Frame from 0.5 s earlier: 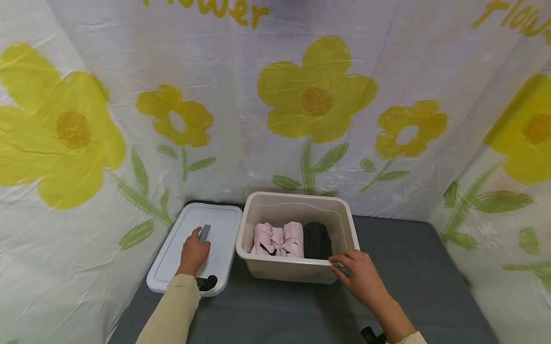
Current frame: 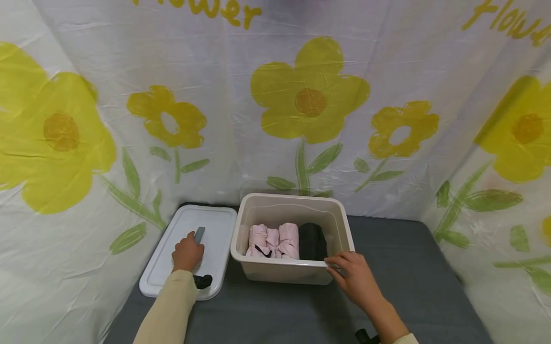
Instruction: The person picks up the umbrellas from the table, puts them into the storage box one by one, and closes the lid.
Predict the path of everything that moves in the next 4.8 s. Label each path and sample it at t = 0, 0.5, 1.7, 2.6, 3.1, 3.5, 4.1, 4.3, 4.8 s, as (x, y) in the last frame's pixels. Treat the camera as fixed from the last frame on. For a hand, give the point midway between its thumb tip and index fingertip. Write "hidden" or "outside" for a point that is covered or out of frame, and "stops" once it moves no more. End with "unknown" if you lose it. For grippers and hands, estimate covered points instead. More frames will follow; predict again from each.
white box lid with gray handle: (191, 248) (190, 249) (180, 241) (177, 233) (182, 227) (188, 223) (198, 223) (201, 223) (210, 223)
left hand: (192, 240) (192, 246) (179, 234) (174, 225) (178, 218) (183, 218) (195, 218) (198, 218) (209, 217)

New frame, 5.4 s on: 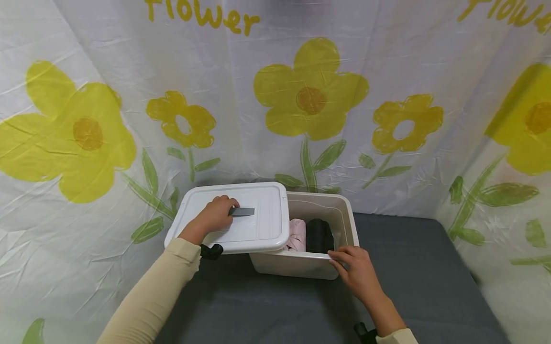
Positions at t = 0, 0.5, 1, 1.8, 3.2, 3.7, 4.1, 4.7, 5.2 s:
white box lid with gray handle: (230, 217) (238, 217) (246, 217) (259, 217) (284, 219) (292, 219) (299, 221) stops
left hand: (230, 212) (238, 212) (246, 212) (260, 212) (283, 213) (291, 214) (295, 216) stops
right hand: (324, 258) (325, 258) (327, 259) (332, 259) (342, 258) (347, 250) stops

